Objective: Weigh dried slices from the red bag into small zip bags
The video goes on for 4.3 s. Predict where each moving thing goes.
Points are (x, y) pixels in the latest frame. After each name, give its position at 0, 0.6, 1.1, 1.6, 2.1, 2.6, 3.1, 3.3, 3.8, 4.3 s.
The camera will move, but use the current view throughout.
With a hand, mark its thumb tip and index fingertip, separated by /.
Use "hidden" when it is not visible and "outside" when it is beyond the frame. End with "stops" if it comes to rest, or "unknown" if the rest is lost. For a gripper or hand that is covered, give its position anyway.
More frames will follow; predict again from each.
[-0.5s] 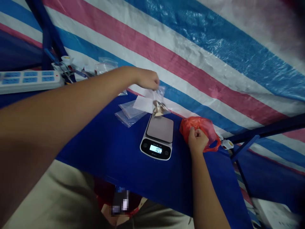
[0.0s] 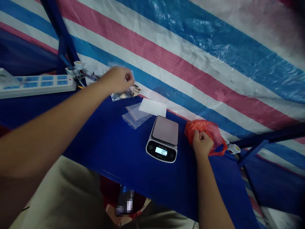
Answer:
small clear zip bag: (136, 112) (136, 112) (147, 111) (181, 122) (183, 125) (182, 141) (182, 145) (177, 145) (157, 131) (156, 125)
left hand: (132, 84)/(129, 82) (139, 105)/(138, 99) (138, 103)/(141, 98) (181, 116)/(188, 115) (187, 137)/(201, 137) (184, 155)/(200, 126) (183, 156)/(192, 132) (180, 148)/(189, 134) (178, 144)/(189, 133) (181, 136)/(188, 125)
right hand: (197, 131)/(201, 141) (196, 131)/(200, 141) (196, 131)/(199, 141) (195, 129)/(191, 132) (190, 131)/(185, 130) (182, 136)/(183, 143) (178, 137)/(180, 140) (177, 137)/(179, 139) (177, 138)/(179, 136) (212, 136)/(211, 135)

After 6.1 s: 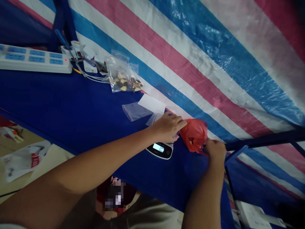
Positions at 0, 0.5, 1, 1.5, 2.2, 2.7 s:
small clear zip bag: (154, 120) (156, 126) (155, 125) (155, 124) (154, 122) (154, 119)
left hand: (178, 135)/(184, 126) (182, 139)/(187, 128) (181, 137)/(187, 126) (181, 137)/(186, 127) (179, 129)/(183, 117) (179, 122)/(183, 110)
right hand: (209, 137)/(208, 140) (191, 123)/(189, 128) (198, 122)/(190, 130) (199, 132)/(199, 131) (200, 130)/(197, 132) (140, 143)/(146, 134)

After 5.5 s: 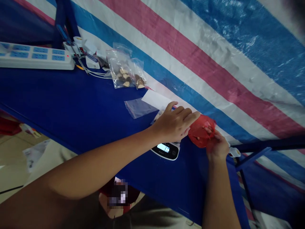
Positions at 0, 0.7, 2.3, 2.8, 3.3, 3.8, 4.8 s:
red plastic bag: (202, 131) (205, 131) hidden (211, 136) stops
left hand: (187, 125)/(197, 115) (187, 125)/(197, 116) (187, 129)/(197, 121) (186, 131)/(195, 122) (186, 134)/(199, 125) (186, 135)/(199, 126) (187, 132)/(199, 124)
right hand: (212, 133)/(208, 127) (198, 135)/(200, 128) unknown

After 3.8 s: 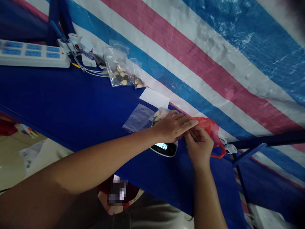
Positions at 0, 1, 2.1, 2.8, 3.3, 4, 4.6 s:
small clear zip bag: (162, 115) (161, 115) (161, 115) (177, 129) (175, 126) stops
pale dried slice with dark rind: hidden (203, 135) (194, 126) (194, 129) (201, 131) (199, 141) (193, 143)
left hand: (184, 132)/(196, 123) (184, 129)/(196, 121) (184, 129)/(196, 122) (183, 126)/(191, 111) (153, 102)/(151, 104) stops
right hand: (183, 131)/(186, 126) (206, 132)/(209, 130) (196, 126)/(195, 125) (194, 128)/(194, 128) (201, 129)/(202, 129) (203, 142)/(203, 141) (198, 145)/(198, 142)

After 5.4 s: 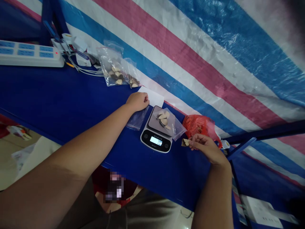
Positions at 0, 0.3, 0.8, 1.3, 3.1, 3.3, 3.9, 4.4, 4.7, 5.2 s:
pale dried slice with dark rind: (185, 142) (182, 135) (174, 130) (174, 130) hidden hidden hidden hidden hidden hidden
left hand: (147, 102)/(147, 101) (147, 102)/(147, 101) (147, 102)/(147, 101) (147, 102)/(147, 101) (147, 102)/(147, 102) (147, 102)/(147, 101) (147, 102)/(147, 101) (149, 96)/(148, 96) (149, 87)/(145, 94) (155, 92)/(150, 98)
right hand: (189, 142)/(193, 144) (185, 135)/(186, 138) (188, 132)/(188, 138) (188, 132)/(188, 139) (190, 117)/(190, 121) (191, 122)/(191, 129) (186, 123)/(187, 130) (188, 121)/(189, 129) stops

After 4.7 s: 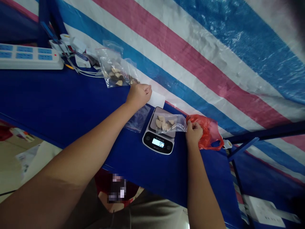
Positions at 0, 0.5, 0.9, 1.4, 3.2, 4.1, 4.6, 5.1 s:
small clear zip bag: (170, 123) (170, 123) (170, 123) (170, 123) hidden (160, 116) stops
left hand: (150, 88)/(146, 96) (157, 94)/(151, 99) (152, 90)/(149, 102) (150, 93)/(147, 102) unknown

